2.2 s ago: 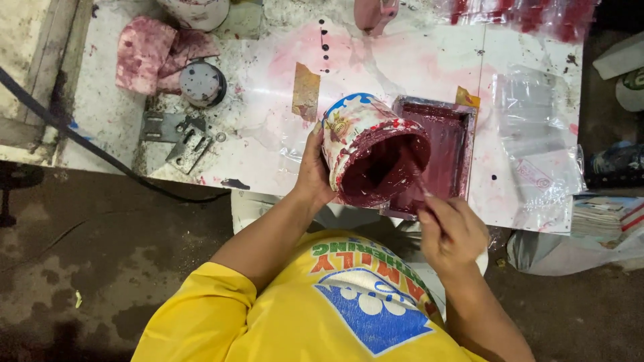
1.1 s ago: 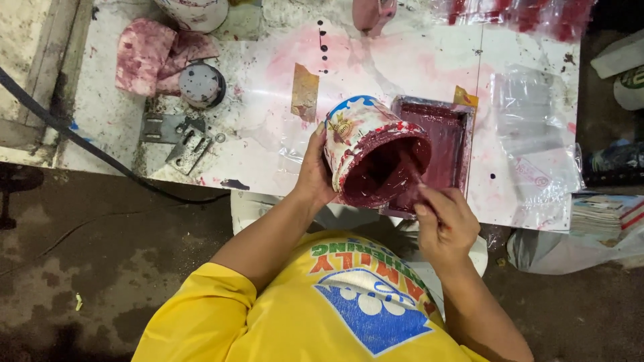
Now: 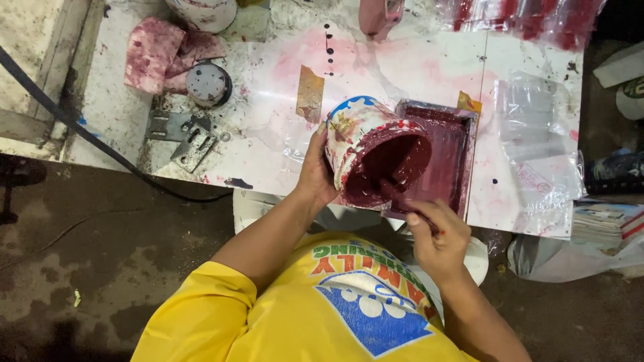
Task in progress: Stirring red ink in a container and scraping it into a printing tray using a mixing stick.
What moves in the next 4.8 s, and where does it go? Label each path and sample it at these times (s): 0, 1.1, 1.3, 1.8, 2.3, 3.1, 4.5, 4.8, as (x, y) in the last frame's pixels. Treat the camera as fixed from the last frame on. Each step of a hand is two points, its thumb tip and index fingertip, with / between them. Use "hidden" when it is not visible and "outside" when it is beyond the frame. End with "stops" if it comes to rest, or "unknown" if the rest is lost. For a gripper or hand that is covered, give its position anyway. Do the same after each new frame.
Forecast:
ink-coated mixing stick: (409, 204) (410, 201) (403, 204) (404, 206) (402, 200) (402, 201) (418, 191) (412, 193)

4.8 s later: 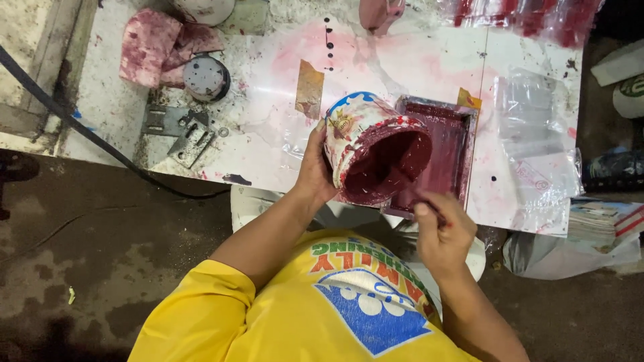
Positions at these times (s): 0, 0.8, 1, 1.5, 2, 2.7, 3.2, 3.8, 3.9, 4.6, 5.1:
white tub of dark red ink: (377, 149) (393, 145) (393, 143) (390, 145) (391, 143) (389, 145) (390, 149) (387, 148) (388, 149) (386, 143) (389, 143)
ink-coated mixing stick: (413, 191) (426, 189) (424, 183) (422, 184) (427, 187) (414, 196) (416, 198) (428, 188) (417, 190) (448, 187) (451, 187)
left hand: (325, 122)/(352, 123) (342, 118)/(370, 121) (340, 113)/(373, 117) (341, 113)/(372, 115) (341, 115)/(369, 119) (338, 117)/(367, 123) (338, 117)/(370, 124) (335, 119)/(366, 122) stops
right hand: (418, 204)/(416, 197) (429, 204)/(428, 195) (434, 208)/(431, 194) (436, 207)/(431, 194) (437, 207)/(430, 195) (429, 209)/(423, 198) (428, 212)/(422, 200) (432, 213)/(435, 200) (429, 205)/(426, 196) (499, 221)/(488, 208) (501, 221)/(490, 207)

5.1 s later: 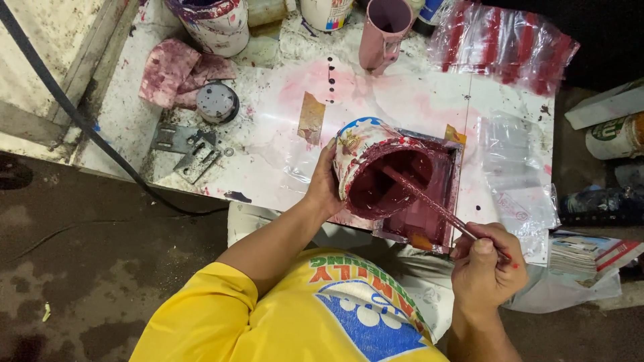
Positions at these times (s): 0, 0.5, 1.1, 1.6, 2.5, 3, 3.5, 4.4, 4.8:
ink-coated mixing stick: (439, 209) (440, 210) (429, 210) (414, 210) (405, 213) (413, 205) (413, 205) (422, 201) (411, 213)
right hand: (483, 241)/(474, 229) (485, 242)/(475, 231) (465, 239)/(459, 230) (415, 226)/(415, 219) (413, 224)/(410, 218) (415, 221)/(413, 215) (416, 221)/(412, 215) (429, 238)/(430, 227) (420, 227)/(418, 220)

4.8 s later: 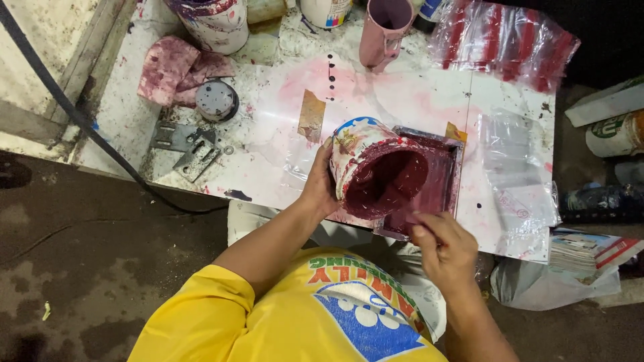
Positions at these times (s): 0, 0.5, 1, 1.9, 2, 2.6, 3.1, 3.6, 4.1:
ink-coated mixing stick: (412, 210) (387, 187) (392, 191) (370, 217) (380, 217) (400, 212) (400, 216) (411, 203) (401, 212)
right hand: (421, 225)/(419, 218) (386, 210)/(384, 195) (394, 230)/(393, 213) (383, 257)/(382, 239) (384, 247)/(382, 234) (403, 231)/(404, 222) (405, 236)/(402, 225) (405, 228)/(406, 216) (404, 228)/(402, 219)

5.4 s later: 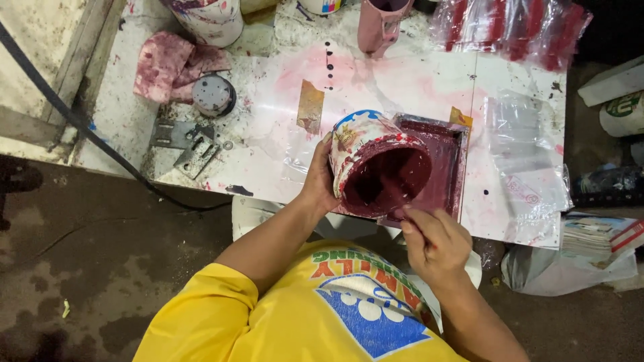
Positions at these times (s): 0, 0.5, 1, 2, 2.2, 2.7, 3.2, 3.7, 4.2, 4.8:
ink-coated mixing stick: (402, 204) (409, 196) (406, 198) (415, 200) (399, 216) (404, 207) (403, 211) (412, 205) stops
right hand: (402, 220)/(403, 208) (405, 216)/(405, 205) (406, 220)/(407, 207) (425, 223)/(419, 214) (412, 227)/(406, 220) (418, 217)/(412, 210) (408, 220)/(403, 215) (411, 217)/(407, 210) (417, 219)/(415, 212) (412, 217)/(408, 210)

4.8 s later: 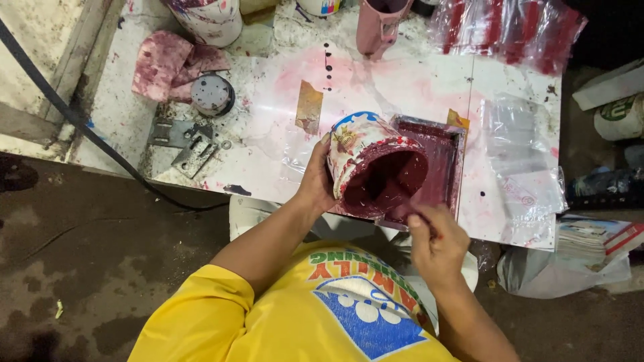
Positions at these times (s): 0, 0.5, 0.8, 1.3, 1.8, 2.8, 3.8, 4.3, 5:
ink-coated mixing stick: (411, 202) (411, 196) (413, 200) (408, 202) (402, 209) (399, 211) (412, 203) (398, 211) (409, 201)
right hand: (410, 215)/(406, 209) (418, 215)/(413, 208) (417, 215)/(412, 210) (415, 216)/(411, 210) (412, 224)/(407, 214) (418, 221)/(410, 215) (420, 233)/(422, 219) (406, 225)/(402, 217) (414, 219)/(411, 212)

